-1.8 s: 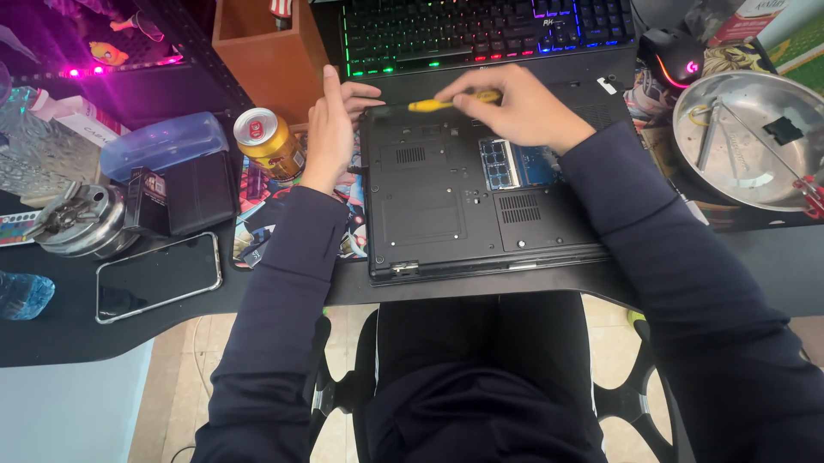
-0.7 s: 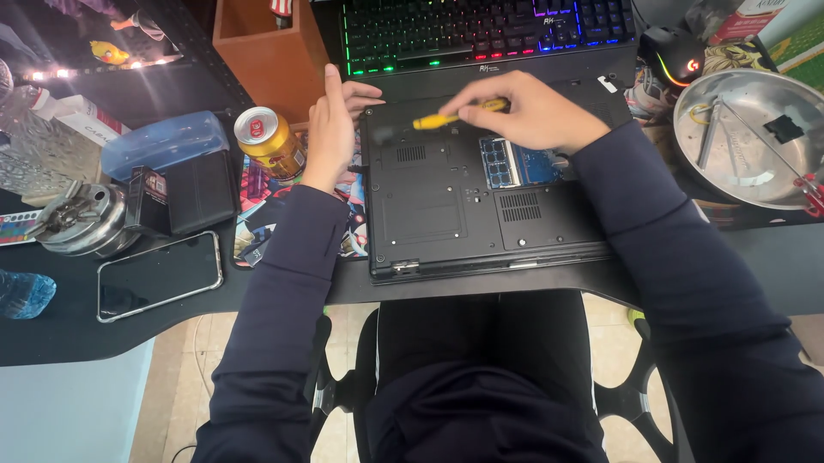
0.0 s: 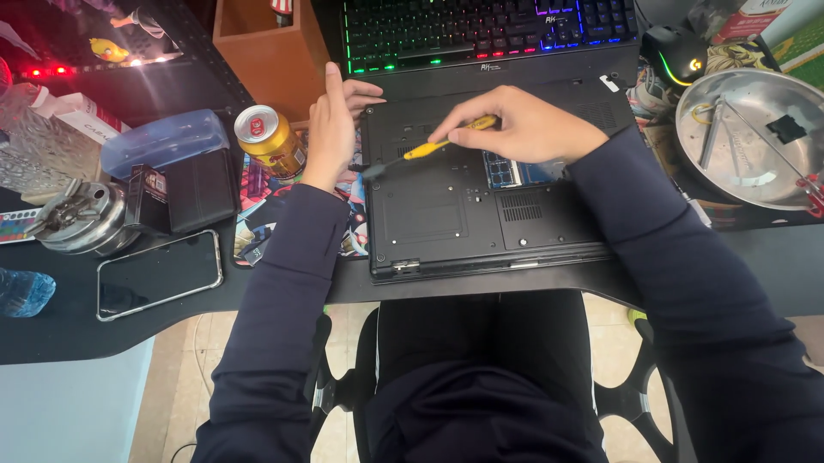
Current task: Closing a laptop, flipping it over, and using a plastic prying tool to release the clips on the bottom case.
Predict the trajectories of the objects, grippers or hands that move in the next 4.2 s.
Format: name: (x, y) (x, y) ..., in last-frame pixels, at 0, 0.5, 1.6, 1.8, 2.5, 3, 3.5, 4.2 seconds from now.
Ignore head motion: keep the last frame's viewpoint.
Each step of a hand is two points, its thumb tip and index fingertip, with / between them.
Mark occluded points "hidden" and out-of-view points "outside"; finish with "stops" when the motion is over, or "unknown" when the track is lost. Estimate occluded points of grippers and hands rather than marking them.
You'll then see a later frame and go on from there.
yellow-handled cleaning brush: (426, 149) (425, 190) (443, 221) (433, 195) (431, 178) (432, 167) (437, 165) (433, 135)
right hand: (449, 141)/(431, 148) (445, 175)/(428, 187) (455, 193)/(440, 209) (450, 174)/(433, 187) (453, 166)/(434, 176) (452, 153)/(435, 162) (456, 143)/(438, 154) (457, 119)/(440, 128)

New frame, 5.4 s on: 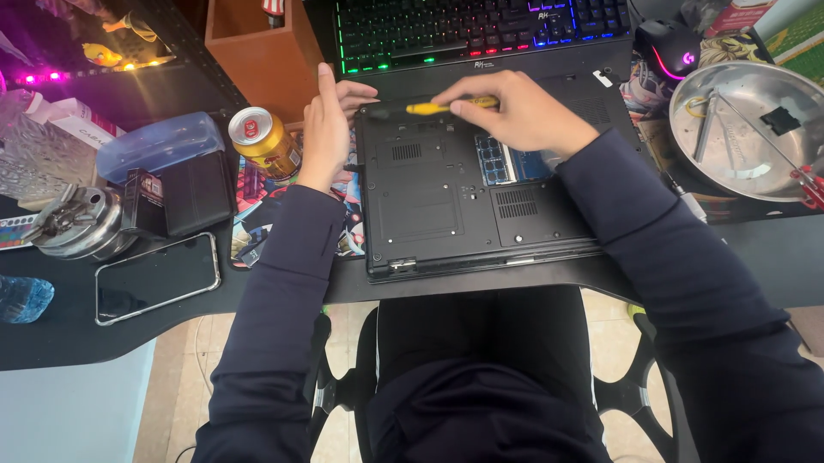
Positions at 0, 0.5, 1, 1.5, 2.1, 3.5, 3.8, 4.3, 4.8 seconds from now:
yellow-handled cleaning brush: (429, 108) (431, 111) (430, 124) (432, 125) (438, 134) (438, 167) (436, 177) (441, 192) (443, 199)
right hand: (454, 106)/(436, 107) (455, 109)/(438, 110) (454, 118)/(436, 121) (456, 124)/(437, 129) (463, 126)/(442, 131) (462, 155)/(442, 162) (461, 166)/(440, 174) (465, 180)/(445, 191) (464, 183)/(445, 194)

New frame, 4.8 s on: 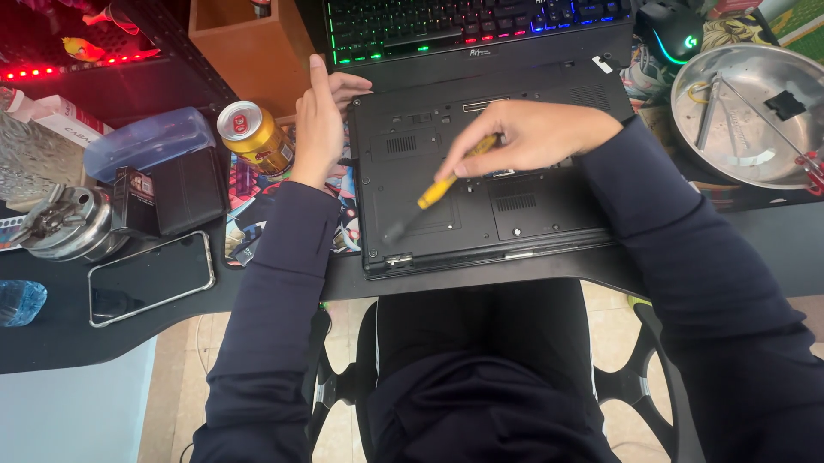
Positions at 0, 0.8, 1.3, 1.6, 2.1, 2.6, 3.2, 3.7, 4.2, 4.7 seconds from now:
yellow-handled cleaning brush: (436, 192) (431, 146) (432, 126) (433, 128) (434, 112) (434, 113) (436, 100) (432, 100) (434, 101) (432, 116)
right hand: (458, 175)/(439, 186) (454, 132)/(434, 136) (456, 119)/(436, 124) (457, 113)/(438, 119) (458, 109)/(439, 116) (461, 100)/(442, 107) (459, 93)/(443, 95) (456, 99)/(437, 100) (458, 100)/(440, 100) (457, 112)/(438, 116)

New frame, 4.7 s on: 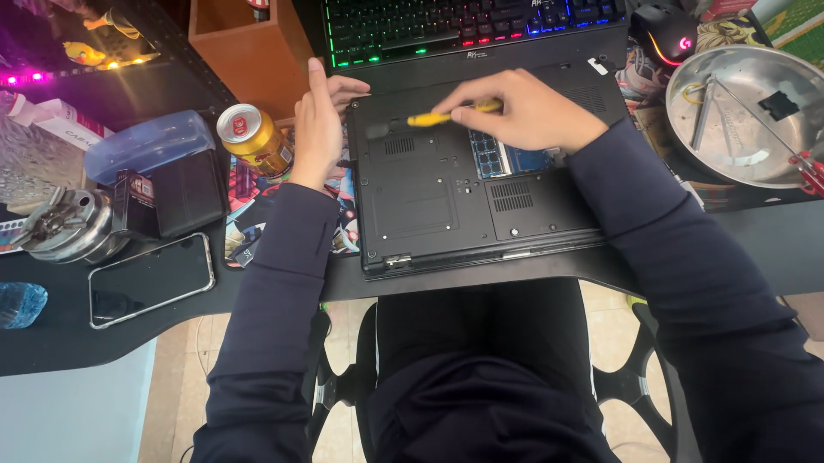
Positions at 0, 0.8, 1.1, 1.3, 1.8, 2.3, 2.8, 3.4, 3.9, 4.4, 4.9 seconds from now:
yellow-handled cleaning brush: (430, 118) (430, 132) (429, 152) (430, 156) (433, 186) (429, 204) (411, 218) (437, 218) (429, 188) (433, 166) (434, 139)
right hand: (455, 114)/(435, 117) (454, 130)/(433, 131) (453, 143)/(433, 147) (453, 148)/(433, 154) (452, 169)/(432, 177) (448, 187)/(430, 201) (431, 206)/(410, 217) (453, 201)/(436, 214) (450, 178)/(434, 185) (454, 148)/(437, 155) (456, 124)/(438, 127)

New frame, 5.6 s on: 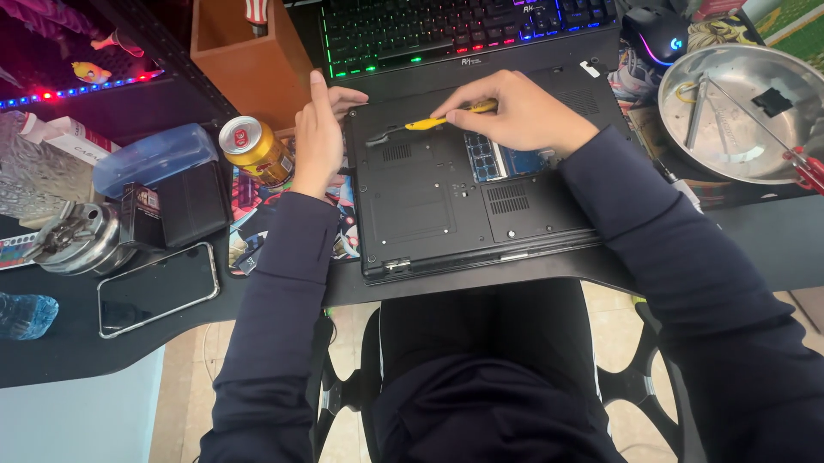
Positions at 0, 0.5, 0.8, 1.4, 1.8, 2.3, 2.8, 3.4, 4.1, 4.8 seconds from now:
yellow-handled cleaning brush: (427, 123) (423, 107) (427, 103) (427, 113) (427, 119) (434, 93) (435, 110) (435, 124) (436, 121) (440, 126)
right hand: (448, 120)/(432, 125) (442, 98)/(428, 102) (447, 95)/(433, 101) (447, 102)/(431, 105) (447, 106)/(431, 107) (453, 94)/(439, 96) (454, 104)/(439, 108) (455, 116)/(438, 122) stops

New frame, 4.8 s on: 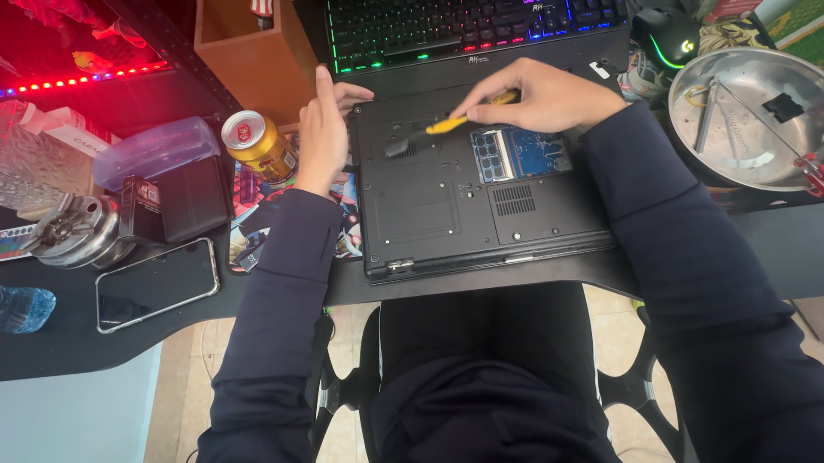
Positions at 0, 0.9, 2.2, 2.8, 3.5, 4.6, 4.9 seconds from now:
yellow-handled cleaning brush: (448, 125) (446, 109) (456, 93) (454, 110) (443, 157) (449, 200) (452, 199)
right hand: (469, 114)/(450, 118) (468, 98)/(452, 101) (481, 94)/(464, 98) (478, 103)/(459, 106) (463, 146)/(445, 150) (464, 179)/(446, 191) (471, 183)/(454, 197)

